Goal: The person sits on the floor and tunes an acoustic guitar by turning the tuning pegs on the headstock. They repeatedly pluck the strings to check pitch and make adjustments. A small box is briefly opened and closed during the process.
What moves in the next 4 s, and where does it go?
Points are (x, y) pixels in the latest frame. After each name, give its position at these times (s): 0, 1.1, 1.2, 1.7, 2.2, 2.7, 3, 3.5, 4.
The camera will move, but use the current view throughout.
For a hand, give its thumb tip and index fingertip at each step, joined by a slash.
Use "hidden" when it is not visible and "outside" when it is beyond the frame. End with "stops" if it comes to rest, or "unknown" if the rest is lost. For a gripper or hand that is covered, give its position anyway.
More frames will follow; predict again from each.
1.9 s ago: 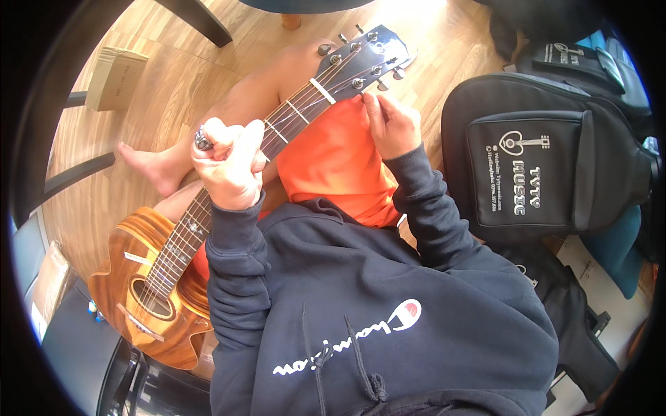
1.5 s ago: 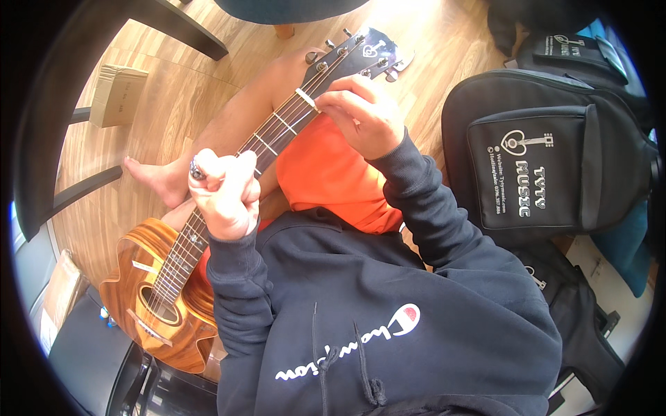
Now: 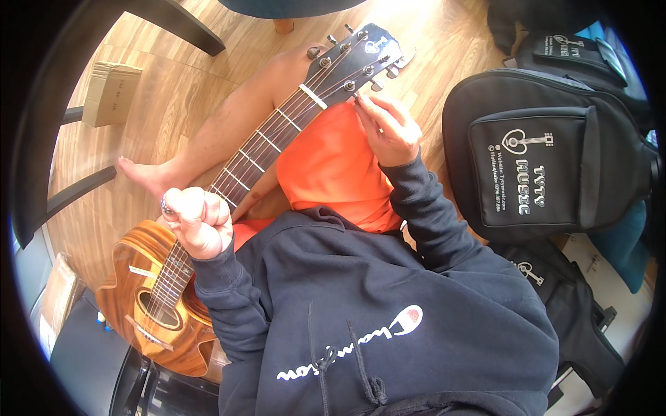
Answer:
left hand: (198, 199)/(182, 219) (185, 196)/(176, 217) (185, 196)/(176, 218) (184, 196)/(176, 217) (185, 196)/(178, 218) stops
right hand: (359, 111)/(362, 98) (362, 106)/(369, 97) (358, 105)/(366, 99) (355, 111)/(366, 98) (360, 106)/(363, 99) (362, 102)/(355, 108) (362, 101)/(367, 103) (363, 107)/(368, 102) (372, 94)/(367, 104)

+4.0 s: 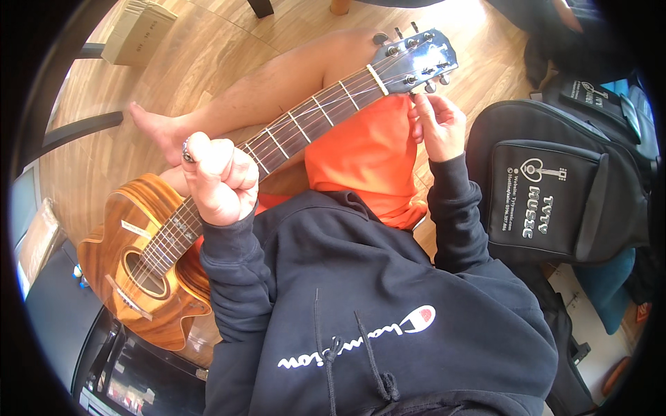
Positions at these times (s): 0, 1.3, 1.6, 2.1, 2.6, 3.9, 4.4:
wooden acoustic guitar: (171, 243) (178, 240) (179, 239) (177, 241) (173, 252) (205, 241) (202, 237)
left hand: (223, 146)/(201, 173) (208, 158)/(193, 178) (209, 161)/(195, 180) (209, 156)/(195, 177) (213, 155)/(199, 178) (379, 86)/(374, 75) (380, 76)/(356, 98)
right hand: (421, 94)/(412, 102) (420, 95)/(405, 107) (420, 96)/(403, 107) (417, 96)/(408, 109) (392, 94)/(395, 84) (378, 118)/(376, 103) (406, 109)/(412, 100)

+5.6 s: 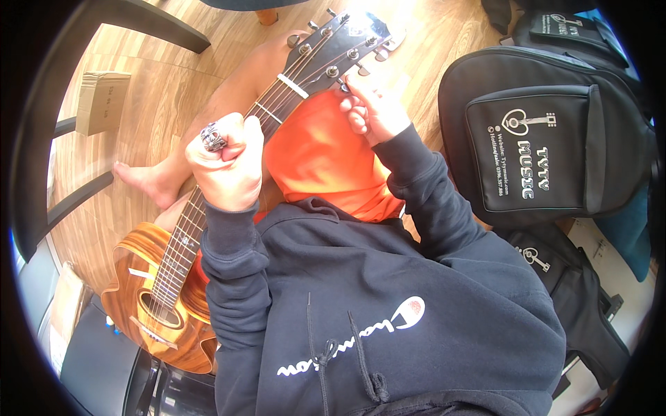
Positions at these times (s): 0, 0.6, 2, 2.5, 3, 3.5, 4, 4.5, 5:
wooden acoustic guitar: (173, 272) (164, 283) (166, 282) (162, 286) (163, 286) (165, 284) (164, 285) (165, 284) (162, 292)
thin metal guitar string: (291, 104) (285, 103) (273, 123) (267, 129) (260, 137) (255, 147) (244, 154) hidden hidden
left hand: (255, 121)/(226, 158) (259, 121)/(225, 159) (232, 147)/(207, 185) (225, 159)/(200, 193) (222, 171)/(196, 207) (218, 178)/(194, 214) (212, 181)/(189, 217) (219, 201)/(196, 232) (243, 205)/(224, 241)
right hand: (351, 77)/(339, 89) (324, 82)/(325, 78) (317, 97)/(318, 80) (308, 114)/(307, 91) (304, 119)/(296, 102) (299, 125)/(289, 109) (288, 142)/(276, 125) (335, 111)/(341, 89) (307, 119)/(306, 116)

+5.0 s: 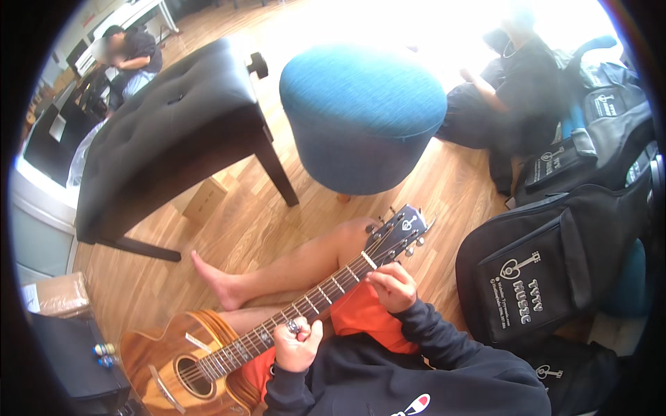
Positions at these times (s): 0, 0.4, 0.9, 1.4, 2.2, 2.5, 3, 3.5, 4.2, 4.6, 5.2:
wooden acoustic guitar: (229, 358) (231, 353) (210, 353) (195, 355) (217, 349) (225, 350) stops
left hand: (319, 322)/(299, 341) (344, 298)/(339, 282) (383, 265)/(370, 264) (382, 250)/(383, 257) (377, 249)/(374, 255) (382, 259)/(375, 264) (378, 259)/(369, 268) (378, 256)/(366, 266) (375, 250)/(361, 265) (382, 243)/(372, 249) (376, 254)/(366, 258)
right hand: (371, 278)/(372, 276) (373, 282)/(369, 277) (373, 289)/(368, 283) (359, 291)/(355, 279) (396, 265)/(403, 260) (389, 265)/(396, 259) (397, 261)/(396, 262) (389, 264)/(396, 260) (393, 256)/(391, 258) stops

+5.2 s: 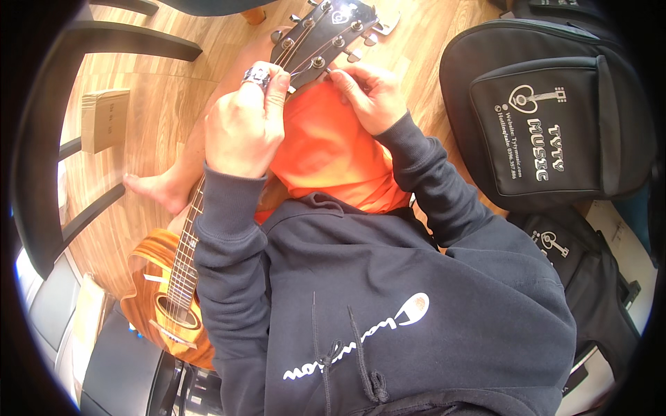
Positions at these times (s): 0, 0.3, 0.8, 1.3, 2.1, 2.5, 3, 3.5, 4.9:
wooden acoustic guitar: (184, 268) (185, 269) (183, 275) (185, 287) stops
thin metal guitar string: (298, 74) (300, 70) (275, 134) (249, 227) (217, 245) (213, 243) (211, 247) (217, 231) (197, 269)
left hand: (290, 77)/(280, 87) (281, 65)/(260, 102) (223, 111)/(206, 154) (252, 231)/(238, 241) (240, 265)/(206, 255) (198, 271)/(212, 291) (200, 259)/(213, 278) (220, 248)/(219, 241) (188, 286)/(201, 289)
right hand: (335, 77)/(333, 82) (335, 75)/(332, 81) (336, 74)/(342, 82) (235, 248)/(215, 209) (215, 250)/(200, 230) (227, 196)/(214, 197) (212, 210)/(201, 206) (214, 196)/(209, 198) (216, 263)/(199, 266)

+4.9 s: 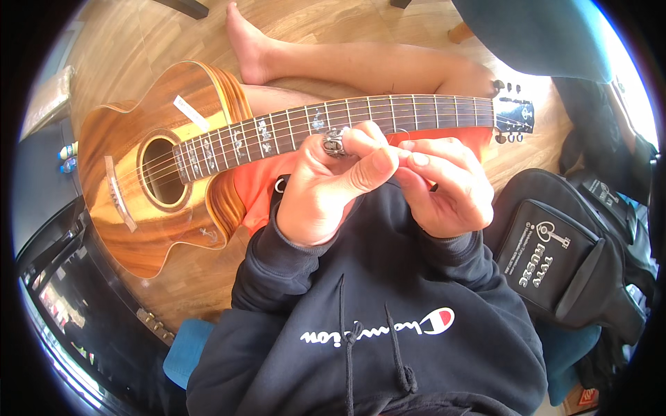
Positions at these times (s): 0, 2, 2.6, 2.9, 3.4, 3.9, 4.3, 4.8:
thin metal guitar string: (401, 154) (370, 154) (480, 11) hidden hidden hidden hidden hidden
left hand: (381, 157)/(389, 175) (318, 164)/(321, 164) (123, 17)/(132, 20) outside outside outside outside outside
right hand: (390, 165)/(408, 153) (472, 130)/(456, 149) (565, 67)/(558, 61) (495, 52)/(495, 54) outside outside outside outside

